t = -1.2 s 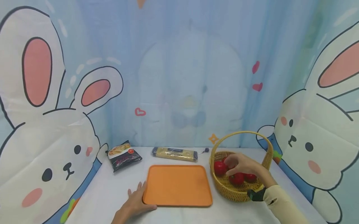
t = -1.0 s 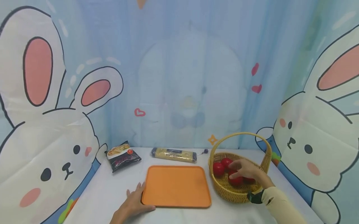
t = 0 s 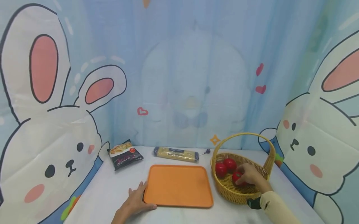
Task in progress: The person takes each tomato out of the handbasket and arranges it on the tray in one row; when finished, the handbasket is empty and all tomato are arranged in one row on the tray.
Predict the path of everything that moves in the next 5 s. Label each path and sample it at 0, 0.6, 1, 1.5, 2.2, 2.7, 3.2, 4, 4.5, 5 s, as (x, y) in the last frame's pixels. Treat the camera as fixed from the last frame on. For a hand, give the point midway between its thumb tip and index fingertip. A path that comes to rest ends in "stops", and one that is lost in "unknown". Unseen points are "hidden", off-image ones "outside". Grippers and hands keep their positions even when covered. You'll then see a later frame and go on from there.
red tomato: (238, 178) (234, 168) (213, 169) (183, 171) (164, 177) (161, 180) stops
right hand: (245, 175) (237, 167) (219, 166) (190, 166) (172, 172) (169, 174) (169, 173) (232, 160) (223, 162) (227, 167)

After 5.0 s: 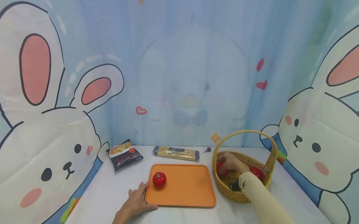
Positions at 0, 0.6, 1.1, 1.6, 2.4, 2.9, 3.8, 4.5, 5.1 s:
red tomato: (222, 169) (224, 172) (227, 166) (226, 166) (222, 168) (208, 168) (180, 177) (176, 177) (176, 178)
right hand: (228, 166) (233, 169) (235, 168) (229, 162) (224, 166) (213, 165) (187, 174) (183, 174) (183, 173)

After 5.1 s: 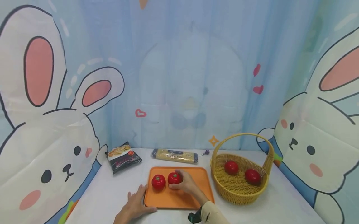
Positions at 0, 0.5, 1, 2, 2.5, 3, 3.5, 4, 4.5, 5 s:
right hand: (182, 175) (192, 175) (235, 160) (238, 165) (238, 168) (238, 168) (237, 169) (236, 165) (234, 164) (233, 166)

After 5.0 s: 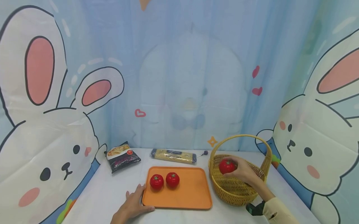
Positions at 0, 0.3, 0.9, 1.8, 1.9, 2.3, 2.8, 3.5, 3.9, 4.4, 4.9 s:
red tomato: (227, 167) (224, 170) (208, 173) (191, 179) (190, 179) (189, 179) stops
red tomato: (251, 177) (251, 177) (251, 177) (251, 177) (251, 177) (251, 177) (251, 177) (251, 177) (251, 177) (251, 177) (238, 178)
right hand: (231, 166) (227, 169) (213, 172) (197, 177) (196, 177) (195, 177) (194, 177) (201, 170) (230, 163) (247, 160) (243, 173)

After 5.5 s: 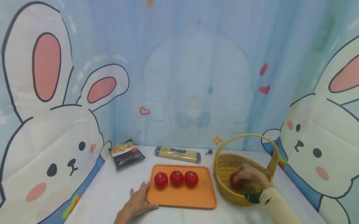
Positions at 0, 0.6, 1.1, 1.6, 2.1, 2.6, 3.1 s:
red tomato: (237, 180) (235, 180) (232, 178) (221, 176) (211, 178) (206, 180) hidden
right hand: (243, 175) (238, 175) (235, 173) (225, 173) (216, 176) (214, 177) unknown

